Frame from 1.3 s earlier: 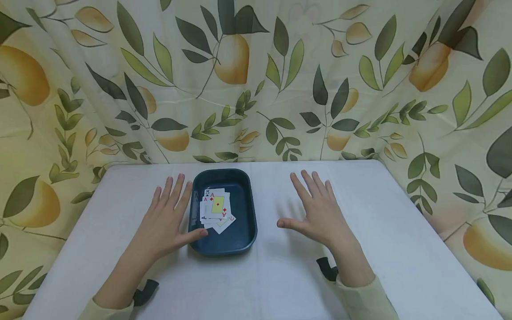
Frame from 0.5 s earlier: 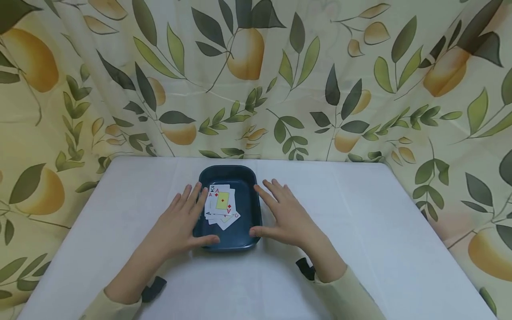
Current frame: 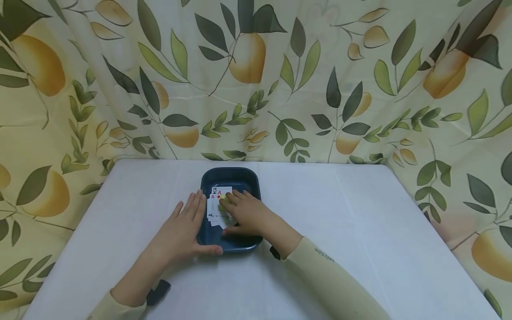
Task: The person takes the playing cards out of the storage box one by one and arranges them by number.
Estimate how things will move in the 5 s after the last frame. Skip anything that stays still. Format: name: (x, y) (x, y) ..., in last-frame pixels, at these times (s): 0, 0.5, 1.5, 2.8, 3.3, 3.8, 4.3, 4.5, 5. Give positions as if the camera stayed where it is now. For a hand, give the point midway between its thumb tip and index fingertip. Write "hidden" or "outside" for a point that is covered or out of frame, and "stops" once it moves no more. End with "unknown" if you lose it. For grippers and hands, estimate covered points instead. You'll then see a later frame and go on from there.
ace of diamonds playing card: (225, 205) (226, 211) (231, 205) (274, 186) (271, 191) stops
ace of clubs playing card: (214, 212) (214, 212) (214, 212) (214, 212) (214, 212) (214, 212) (214, 212) (214, 212) (231, 221)
right hand: (230, 217) (232, 224) (236, 206) (279, 186) (276, 191) (274, 193) (269, 184) (255, 194) (240, 226)

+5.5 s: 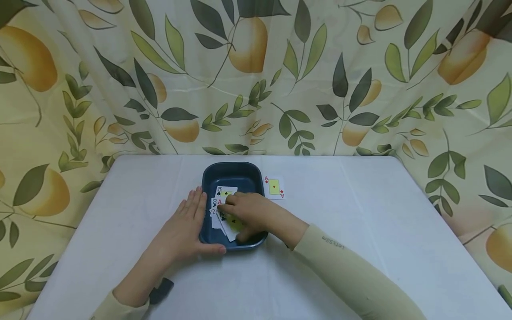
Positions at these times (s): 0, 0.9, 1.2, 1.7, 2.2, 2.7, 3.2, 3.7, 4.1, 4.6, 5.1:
ace of clubs playing card: (233, 222) (267, 189) (280, 182) (296, 184) stops
right hand: (236, 223) (269, 188) (284, 182) (299, 184) (301, 186) (291, 183) (251, 197) (229, 213) stops

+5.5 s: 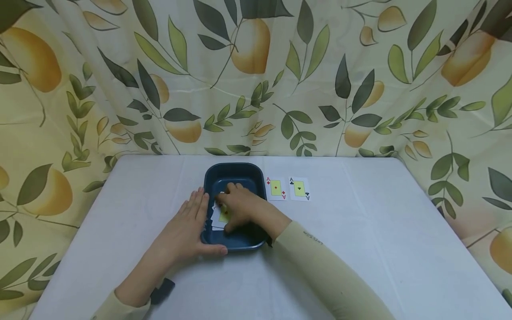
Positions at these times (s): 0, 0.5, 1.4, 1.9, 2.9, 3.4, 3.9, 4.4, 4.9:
ace of hearts playing card: (225, 212) (229, 206) (275, 188) (301, 186) (322, 186) stops
right hand: (229, 215) (233, 208) (280, 189) (304, 188) (327, 188) (308, 186) (263, 195) (238, 215) (235, 217)

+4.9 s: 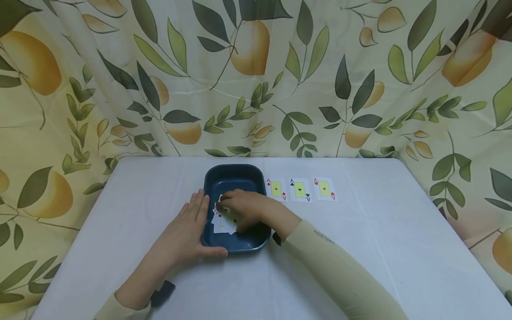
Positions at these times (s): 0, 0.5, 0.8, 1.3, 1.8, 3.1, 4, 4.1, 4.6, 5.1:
two of diamonds playing card: (231, 215) (227, 215) (227, 211) (242, 202) (262, 203) (283, 216) stops
right hand: (235, 219) (231, 215) (230, 211) (245, 204) (266, 204) (286, 216) (272, 199) (265, 200) (235, 212) (228, 220)

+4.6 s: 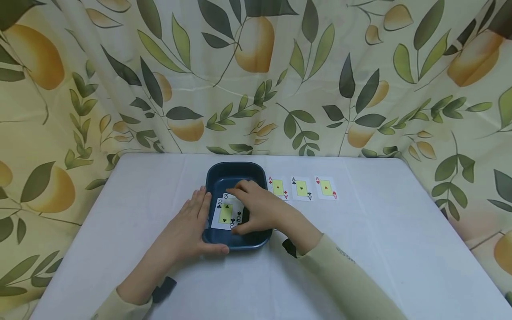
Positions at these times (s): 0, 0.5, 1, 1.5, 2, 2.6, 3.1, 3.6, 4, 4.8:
two of clubs playing card: (226, 213) (226, 214) (228, 216) (228, 219) (231, 215) (250, 200) (276, 199) (297, 206) (309, 211) (310, 216)
right hand: (237, 210) (230, 217) (229, 219) (230, 218) (231, 214) (250, 201) (275, 199) (295, 206) (308, 211) (308, 213)

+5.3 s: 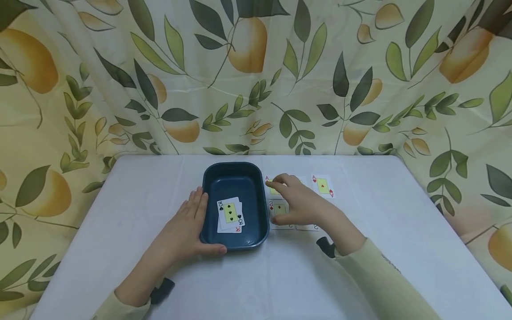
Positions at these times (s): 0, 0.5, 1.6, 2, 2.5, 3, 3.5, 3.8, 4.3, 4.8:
three of spades playing card: (230, 212) (230, 212) (228, 217) (229, 216) (234, 209) (247, 209) (259, 210) (272, 213) (286, 227) (285, 244)
right hand: (277, 201) (248, 206) (234, 215) (233, 215) (240, 210) (254, 209) (266, 210) (278, 214) (292, 227) (290, 244)

